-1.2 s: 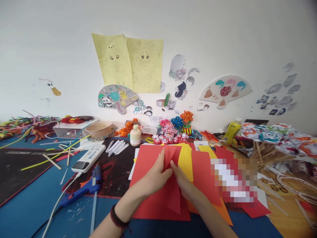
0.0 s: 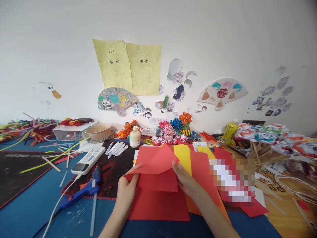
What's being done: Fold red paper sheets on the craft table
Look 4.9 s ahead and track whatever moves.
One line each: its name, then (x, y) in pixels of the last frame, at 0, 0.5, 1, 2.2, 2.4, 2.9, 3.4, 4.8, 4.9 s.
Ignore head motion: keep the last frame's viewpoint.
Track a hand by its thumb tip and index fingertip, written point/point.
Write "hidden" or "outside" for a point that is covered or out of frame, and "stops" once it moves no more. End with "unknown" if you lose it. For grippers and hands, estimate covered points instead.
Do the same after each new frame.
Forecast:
red square paper sheet: (156, 169) (152, 169) (158, 174) (156, 182) (156, 182) (160, 181) (165, 179) (164, 182) (164, 183)
left hand: (141, 171)/(142, 166) (142, 167)/(139, 163) (141, 180)/(149, 166) (155, 160)/(154, 155) (155, 161)/(153, 154) (156, 164)/(152, 154) (160, 166)/(155, 155) stops
right hand: (172, 160)/(165, 159) (171, 162)/(167, 160) (166, 166)/(163, 164) (165, 164)/(164, 166) (169, 160)/(173, 173) (173, 159)/(175, 170) (178, 159)/(178, 171) (175, 159)/(176, 171) (175, 159)/(177, 171)

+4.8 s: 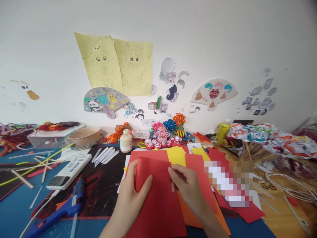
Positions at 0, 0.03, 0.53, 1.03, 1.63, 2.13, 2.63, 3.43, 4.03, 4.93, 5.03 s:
red square paper sheet: (157, 197) (157, 197) (159, 205) (152, 214) (153, 208) (150, 207) (155, 204) (156, 200) (154, 201) (158, 198) (157, 198)
left hand: (151, 175)/(146, 164) (151, 174)/(146, 164) (153, 155)/(151, 162) (153, 164)/(146, 170) (147, 159)/(141, 170) (146, 159)/(139, 171) (147, 160)/(144, 172) (149, 169)/(143, 184) (150, 173)/(148, 187) (154, 177)/(148, 193) (152, 178)/(148, 193)
right hand: (169, 168)/(171, 181) (169, 168)/(171, 181) (172, 165)/(178, 182) (167, 169)/(170, 182) (168, 169)/(173, 184) (166, 169)/(171, 183) (168, 166)/(173, 181) (171, 164)/(175, 180) (171, 164)/(176, 180) (175, 162)/(178, 176) (175, 162)/(178, 176)

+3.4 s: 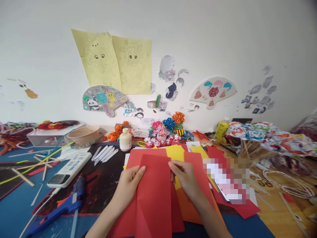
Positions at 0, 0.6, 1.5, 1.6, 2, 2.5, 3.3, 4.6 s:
red square paper sheet: (155, 197) (152, 198) (156, 195) (156, 195) (157, 195) (164, 195) (160, 191) (165, 179)
left hand: (147, 167)/(142, 181) (148, 171)/(147, 184) (152, 175)/(147, 190) (151, 176)/(146, 190) (151, 176)/(148, 189) (157, 179)/(150, 197) (152, 177)/(142, 190) (152, 182)/(148, 197)
right hand: (169, 162)/(173, 178) (169, 162)/(175, 178) (174, 160)/(177, 174) (174, 160)/(176, 174) (174, 159)/(176, 173) (177, 158)/(180, 170) (179, 157)/(180, 169) (187, 155)/(187, 164)

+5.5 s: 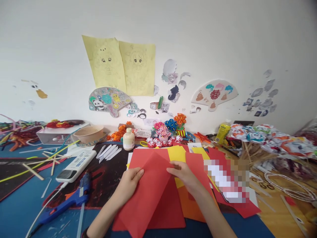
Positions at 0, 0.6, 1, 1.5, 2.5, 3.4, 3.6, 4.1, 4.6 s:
red square paper sheet: (148, 192) (160, 193) (162, 194) (165, 175) (165, 198) (150, 178) (151, 178) (155, 185) (158, 192)
left hand: (146, 169)/(138, 180) (163, 175)/(163, 179) (162, 176)/(158, 183) (140, 156)/(138, 164) (153, 175)/(157, 180) (138, 159)/(139, 164) (141, 161)/(142, 167) (153, 168)/(155, 172) (156, 176)/(157, 180)
right hand: (167, 167)/(167, 166) (165, 172)/(166, 177) (167, 170)/(165, 174) (185, 158)/(185, 161) (165, 177)/(164, 182) (172, 163)/(171, 166) (169, 165)/(173, 170) (165, 168)/(175, 176) (161, 172)/(161, 178)

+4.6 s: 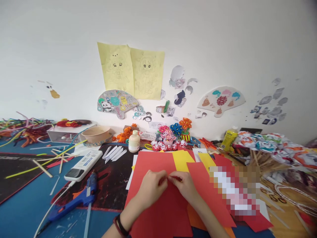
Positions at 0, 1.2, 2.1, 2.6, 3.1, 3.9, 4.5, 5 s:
red square paper sheet: (164, 197) (172, 180) (171, 180) (169, 177) (166, 186) (159, 188) (159, 168) (166, 178)
left hand: (163, 180)/(164, 185) (148, 169)/(148, 172) (147, 167)/(147, 171) (148, 162)/(149, 163) (154, 170)/(155, 176) (142, 167)/(147, 171) (146, 160)/(148, 164) (159, 168)/(156, 175)
right hand: (168, 177)/(168, 183) (189, 163)/(188, 165) (187, 163)/(186, 165) (186, 163)/(185, 168) (176, 170)/(173, 164) (177, 178)/(178, 182) (173, 172)/(173, 177) (176, 168)/(182, 178)

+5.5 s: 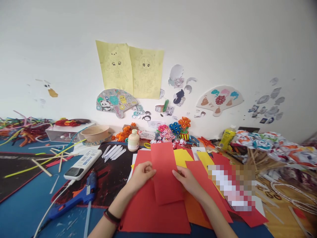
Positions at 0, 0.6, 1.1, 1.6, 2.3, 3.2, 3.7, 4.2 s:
red square paper sheet: (166, 173) (164, 174) (158, 188) (160, 202) (173, 188) (171, 205) (170, 204) (157, 167)
left hand: (159, 169)/(155, 172) (157, 163)/(151, 171) (158, 169)/(154, 177) (161, 178)/(161, 184) (146, 177)/(143, 181) (156, 181)/(161, 185) (153, 178)/(159, 182) (139, 158)/(141, 163)
right hand: (172, 170)/(175, 178) (176, 167)/(172, 171) (178, 163)/(183, 153) (171, 173)/(170, 176) (190, 163)/(190, 165) (169, 184)/(168, 190) (173, 187)/(174, 193) (180, 166)/(176, 164)

